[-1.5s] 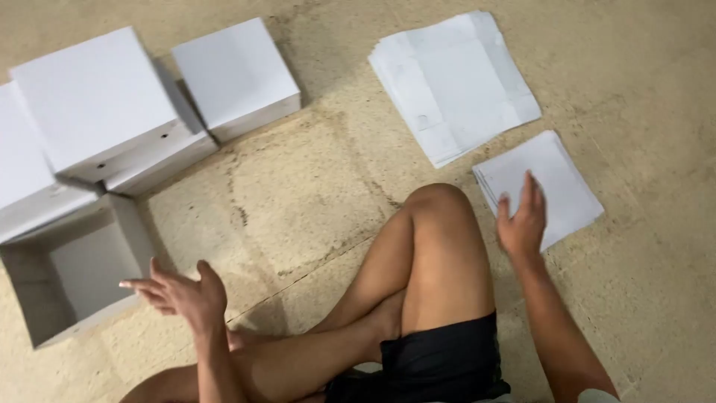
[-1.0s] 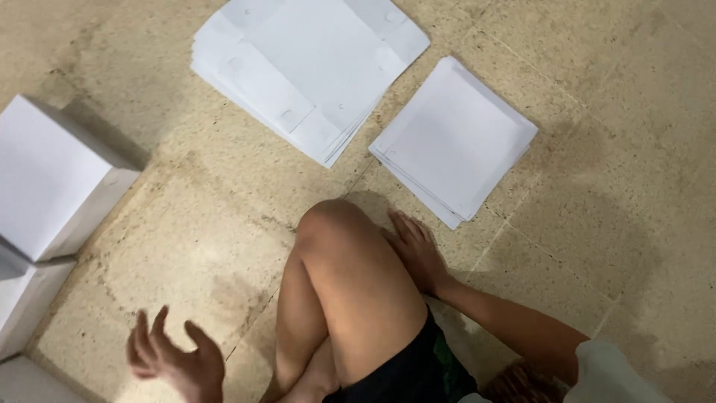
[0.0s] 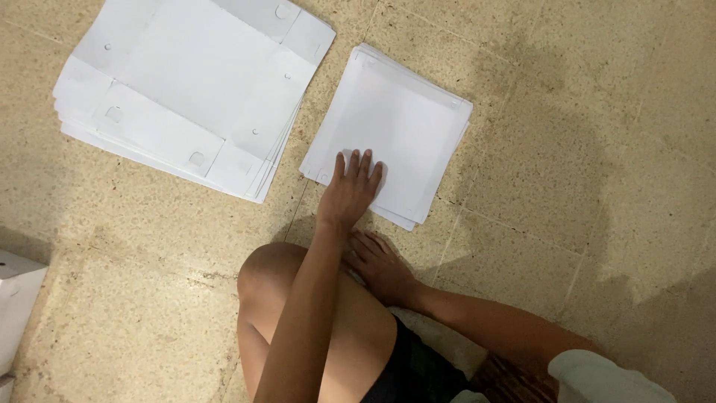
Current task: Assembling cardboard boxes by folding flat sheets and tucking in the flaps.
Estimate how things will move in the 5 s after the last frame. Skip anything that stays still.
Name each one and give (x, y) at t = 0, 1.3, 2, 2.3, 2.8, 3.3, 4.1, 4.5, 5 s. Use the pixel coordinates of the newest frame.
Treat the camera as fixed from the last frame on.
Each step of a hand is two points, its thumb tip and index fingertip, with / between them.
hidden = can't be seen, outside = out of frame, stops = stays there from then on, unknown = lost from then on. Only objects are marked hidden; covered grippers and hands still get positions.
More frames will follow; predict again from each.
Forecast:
small square white-and-grey cardboard sheet: (386, 134) (348, 96) outside (177, 358) outside (107, 401) (120, 391) (122, 388) (127, 372)
left hand: (367, 196)/(377, 166) (317, 180)/(316, 176) outside (206, 364)/(164, 363) (131, 402)/(104, 395) outside/(100, 395) (168, 373)/(135, 355) (168, 370)/(138, 350) (165, 368)/(135, 347)
right hand: (342, 275)/(342, 252) (347, 264)/(335, 246) (347, 260)/(335, 230) (359, 219)/(353, 200) (183, 291)/(170, 281) (167, 351)/(151, 323) (169, 336)/(147, 332) (187, 349)/(188, 345) (164, 317)/(167, 313)

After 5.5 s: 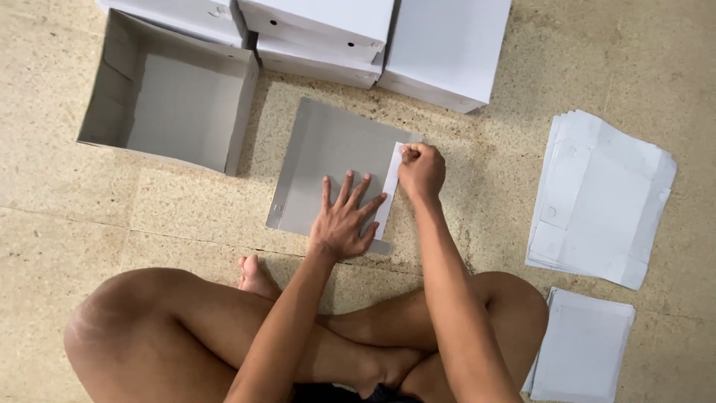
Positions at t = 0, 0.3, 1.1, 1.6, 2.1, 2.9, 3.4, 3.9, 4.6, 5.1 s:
left hand: (374, 225)/(383, 194) (372, 227)/(381, 196) (370, 227)/(380, 196) (373, 226)/(382, 196) (372, 225)/(381, 195) (368, 241)/(385, 212) (366, 242)/(384, 210) (365, 242)/(382, 209) (372, 239)/(382, 206) (372, 237)/(382, 207)
right hand: (404, 155)/(404, 153) (400, 156)/(402, 154) (402, 144)/(405, 141) (415, 137)/(419, 136) (399, 252)/(397, 249) (379, 253)/(376, 249) (381, 243)/(378, 240) (383, 227)/(382, 226) (391, 188)/(388, 185) (401, 148)/(402, 141)

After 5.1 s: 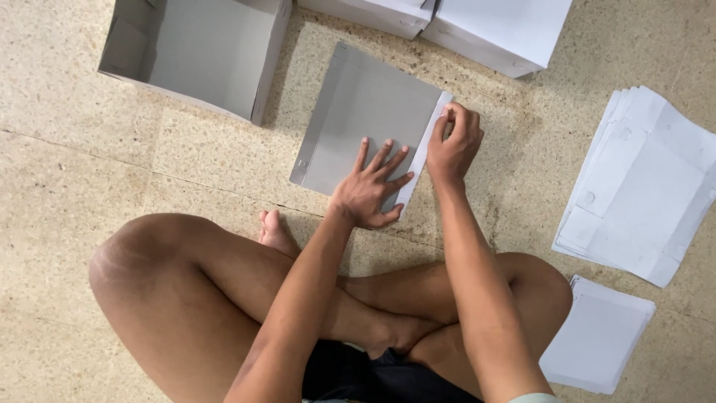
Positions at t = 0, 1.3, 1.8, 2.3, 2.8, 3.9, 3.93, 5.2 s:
small square white-and-grey cardboard sheet: (371, 134) (368, 134) (369, 134) (380, 146) (383, 161) (393, 156) (393, 156) (399, 152)
left hand: (398, 206)/(412, 176) (395, 208)/(413, 175) (396, 209)/(414, 175) (403, 207)/(408, 200) (321, 164)/(325, 140) (319, 144)/(321, 142) (318, 144)/(320, 142) (326, 147)/(337, 130)
right hand: (444, 114)/(447, 106) (431, 110)/(445, 94) (427, 108)/(441, 105) (418, 224)/(436, 194) (413, 229)/(429, 190) (411, 228)/(437, 180) (412, 227)/(441, 181) (415, 220)/(447, 179)

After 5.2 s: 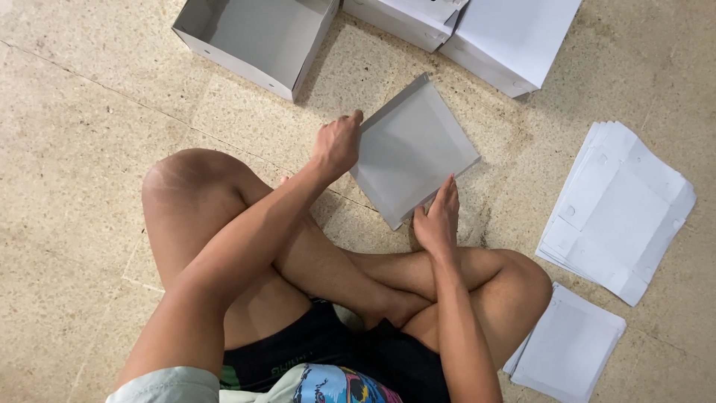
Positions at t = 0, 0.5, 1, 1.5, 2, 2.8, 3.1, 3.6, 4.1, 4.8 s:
small square white-and-grey cardboard sheet: (412, 150) (401, 168) (389, 177) (383, 177) (392, 181) (411, 153) (412, 155) (413, 155) (417, 160) (421, 159)
left hand: (347, 141)/(358, 127) (353, 147)/(365, 136) (355, 145)/(367, 132) (370, 158)/(372, 155) (375, 144)/(369, 139) (366, 171)/(372, 119) (358, 170)/(377, 118) (359, 171)/(375, 112) (368, 170)/(376, 102) (366, 172)/(383, 119)
right hand: (421, 208)/(451, 176) (427, 205)/(454, 182) (410, 140)/(406, 107) (405, 127)/(407, 98) (373, 152)/(388, 129) (375, 135)/(386, 120) (373, 142)/(386, 121) (377, 146)/(391, 129) (370, 172)/(372, 171) (400, 130)/(402, 130)

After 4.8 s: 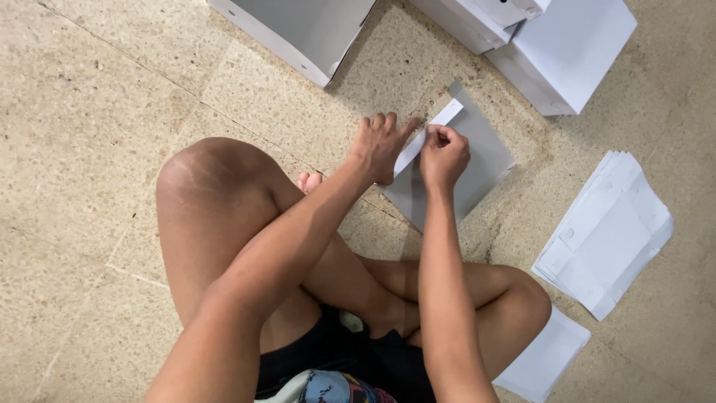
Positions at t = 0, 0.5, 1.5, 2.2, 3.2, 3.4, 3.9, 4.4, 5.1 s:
left hand: (383, 169)/(413, 115) (381, 170)/(413, 129) (394, 162)/(416, 129) (392, 149)/(409, 132) (391, 164)/(411, 135) (387, 163)/(408, 140) (375, 183)/(411, 147) (383, 186)/(412, 149) (384, 171)/(400, 146)
right hand: (430, 132)/(431, 132) (437, 115)/(439, 115) (445, 105)/(447, 106) (448, 94)/(470, 63) (435, 111)/(448, 111) (426, 137)/(453, 105) (402, 183)/(439, 153) (402, 187)/(419, 152) (439, 137)/(449, 99)

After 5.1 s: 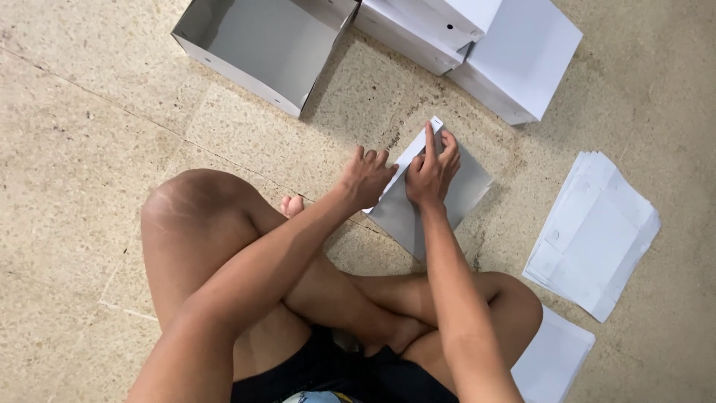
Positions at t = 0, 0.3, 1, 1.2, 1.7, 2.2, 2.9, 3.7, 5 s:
small square white-and-grey cardboard sheet: (428, 190) (427, 190) (425, 183) (420, 180) (418, 177) (418, 167) (411, 163) (392, 160) (381, 149)
left hand: (375, 193)/(388, 168) (375, 185)/(387, 169) (363, 175)/(385, 165) (354, 182)/(363, 177) (341, 210)/(343, 197) (348, 193)/(347, 191) (362, 209)/(386, 203) (377, 222)/(399, 210) (374, 213)/(397, 196)
right hand: (422, 157)/(427, 122) (419, 157)/(431, 122) (440, 245)/(461, 218) (451, 240)/(464, 214) (449, 253)/(446, 228) (446, 233)/(447, 229) (437, 219)/(432, 209) (427, 203)/(433, 194) (409, 201)/(407, 199)

